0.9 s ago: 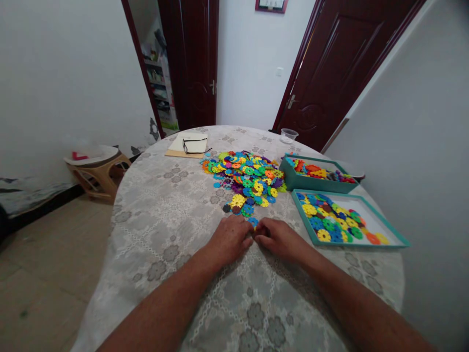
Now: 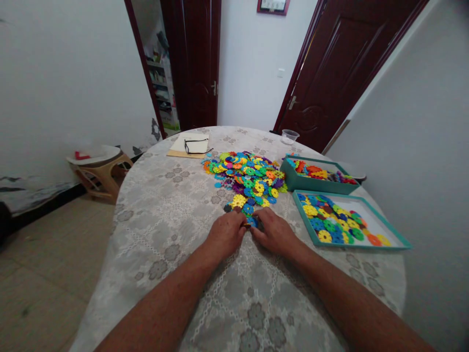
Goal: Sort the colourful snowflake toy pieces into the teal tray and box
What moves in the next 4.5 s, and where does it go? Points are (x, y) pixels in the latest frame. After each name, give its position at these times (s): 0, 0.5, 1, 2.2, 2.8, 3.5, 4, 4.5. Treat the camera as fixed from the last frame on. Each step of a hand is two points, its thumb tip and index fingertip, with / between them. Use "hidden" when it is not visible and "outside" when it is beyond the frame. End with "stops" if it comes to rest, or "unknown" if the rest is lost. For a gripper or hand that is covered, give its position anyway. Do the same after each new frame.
bunch of blue snowflake pieces: (252, 222) (251, 223) (291, 202) hidden hidden hidden hidden hidden
bunch of yellow, green and blue snowflake pieces: hidden hidden hidden (255, 224) (270, 218) (257, 222) (249, 217) (259, 212)
left hand: (244, 228)/(245, 229) (243, 228)/(246, 229) (242, 220)/(242, 219) (248, 232)/(251, 225) (246, 226)/(250, 223) (248, 225)/(251, 225) (240, 218)/(245, 210) (229, 210)/(235, 211)
right hand: (253, 227)/(253, 218) (256, 232)/(251, 223) (291, 205)/(286, 201) (260, 225)/(256, 218) (266, 207)/(266, 215) (256, 227)/(254, 222) (258, 220)/(253, 209) (261, 215)/(261, 220)

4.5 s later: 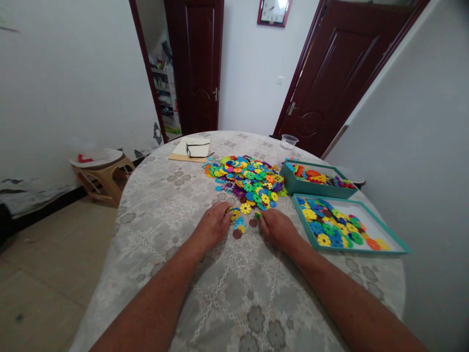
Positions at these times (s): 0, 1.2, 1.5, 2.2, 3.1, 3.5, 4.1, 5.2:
bunch of yellow, green and blue snowflake pieces: (259, 215) (318, 203) (311, 205) hidden hidden hidden hidden hidden
left hand: (230, 214)/(235, 214) (235, 231)/(235, 214) (239, 235)/(241, 222) (232, 228)/(230, 222) (229, 228)/(232, 223) (228, 228)/(232, 224) (229, 229)/(235, 225) (236, 231)/(247, 218)
right hand: (261, 218)/(262, 224) (319, 202)/(318, 198) (309, 201)/(306, 196) (255, 227)/(254, 224) (241, 227)/(245, 226) (241, 228)/(239, 220) (241, 230)/(240, 229) (245, 230)/(236, 228)

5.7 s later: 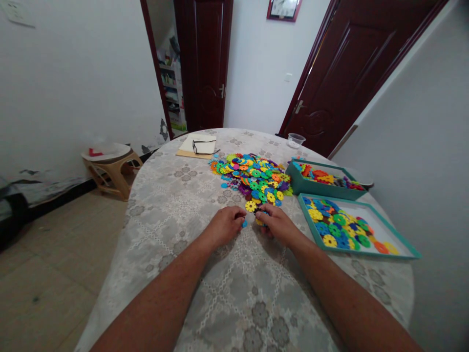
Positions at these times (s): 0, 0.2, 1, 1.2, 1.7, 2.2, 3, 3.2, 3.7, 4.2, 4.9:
small light blue snowflake piece: (244, 224) (243, 221) (253, 225) (256, 227) hidden hidden hidden hidden hidden hidden hidden
left hand: (243, 220)/(249, 218) (243, 227)/(250, 215) (253, 226)/(253, 225) (258, 222)/(255, 218) (258, 219)/(255, 215) (248, 214)/(247, 212) (251, 215)/(248, 204) (249, 216)/(247, 208) (250, 218)/(249, 211) (251, 217)/(251, 215) (242, 228)/(246, 227)
right hand: (256, 214)/(254, 216) (260, 212)/(260, 215) (304, 200)/(299, 195) (256, 232)/(248, 219) (282, 205)/(277, 202) (312, 194)/(314, 189) (260, 213)/(254, 201) (260, 218)/(253, 214) (269, 210)/(267, 212) (260, 213)/(256, 219) (279, 228)/(282, 224)

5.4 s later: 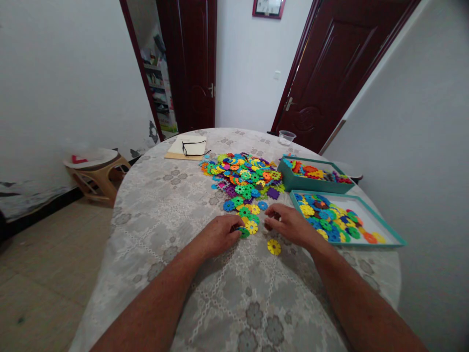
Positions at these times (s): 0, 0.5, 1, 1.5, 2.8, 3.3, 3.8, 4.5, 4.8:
yellow snowflake piece: (274, 246) (273, 247) (281, 234) (270, 224) (312, 194) hidden hidden hidden hidden
left hand: (238, 234)/(245, 234) (239, 235)/(246, 235) (243, 235)/(251, 236) (243, 233)/(249, 233) (235, 219)/(238, 216) (239, 230)/(245, 224) (239, 231)/(244, 226) (246, 232)/(253, 225) (241, 225)/(247, 219)
right hand: (268, 220)/(267, 221) (277, 251)/(270, 241) (285, 236)/(285, 235) (270, 229)/(267, 225) (312, 197)/(307, 189) (257, 223)/(259, 215) (251, 230)/(257, 222) (251, 232)/(252, 235) (254, 223)/(250, 221)

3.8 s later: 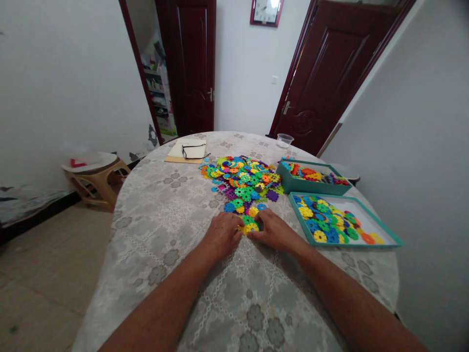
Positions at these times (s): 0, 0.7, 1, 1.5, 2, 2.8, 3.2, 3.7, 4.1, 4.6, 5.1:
bunch of yellow and green snowflake pieces: (248, 226) (250, 227) (248, 224) (249, 224) (254, 227) (318, 197) hidden hidden hidden hidden hidden
small pink snowflake piece: hidden hidden hidden hidden hidden (249, 214) (249, 214) (249, 214) (250, 224) (251, 225) (242, 243)
yellow snowflake piece: hidden hidden hidden hidden hidden (254, 211) (254, 211) (254, 216) (256, 223) (258, 223) (251, 227)
left hand: (239, 234)/(244, 229) (245, 233)/(253, 227) (241, 227)/(246, 221) (245, 224)/(246, 223) (253, 225)/(249, 223) (233, 222)/(238, 210) (237, 227)/(240, 218) (242, 233)/(245, 231) (241, 234)/(242, 226) (240, 227)/(244, 220) (242, 234)/(249, 223)
right hand: (251, 232)/(256, 224) (250, 234)/(251, 236) (254, 225)/(249, 222) (254, 219)/(253, 216) (245, 225)/(245, 226) (320, 197)/(317, 191) (292, 201)/(287, 196) (253, 220)/(252, 212) (255, 226)/(257, 226) (256, 227)/(259, 225) (250, 228)/(251, 230)

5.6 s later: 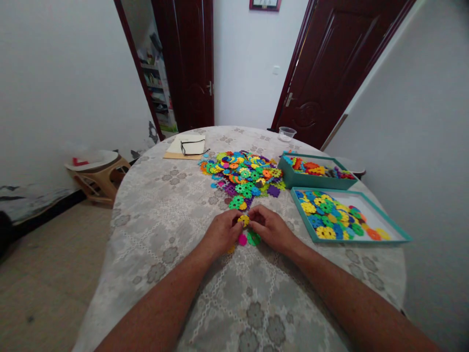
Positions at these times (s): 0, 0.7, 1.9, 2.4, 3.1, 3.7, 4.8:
green snowflake piece: (253, 238) (248, 244) (235, 247) (236, 245) (265, 210) hidden hidden
yellow snowflake piece: (243, 220) (229, 213) (229, 211) (230, 212) (235, 211) (262, 214) hidden
blue round snowflake piece: (263, 203) (263, 203) (263, 203) (263, 203) hidden hidden (262, 218)
left hand: (242, 223)/(247, 222) (227, 216)/(231, 215) (227, 215)/(231, 215) (231, 216)/(232, 215) (238, 215)/(235, 214) (248, 226)/(248, 224) (242, 225)/(242, 219)
right hand: (250, 222)/(247, 216) (252, 246)/(250, 242) (234, 254)/(230, 245) (233, 252)/(229, 245) (256, 210)/(254, 206) (257, 210)/(258, 214) (265, 219)/(268, 217)

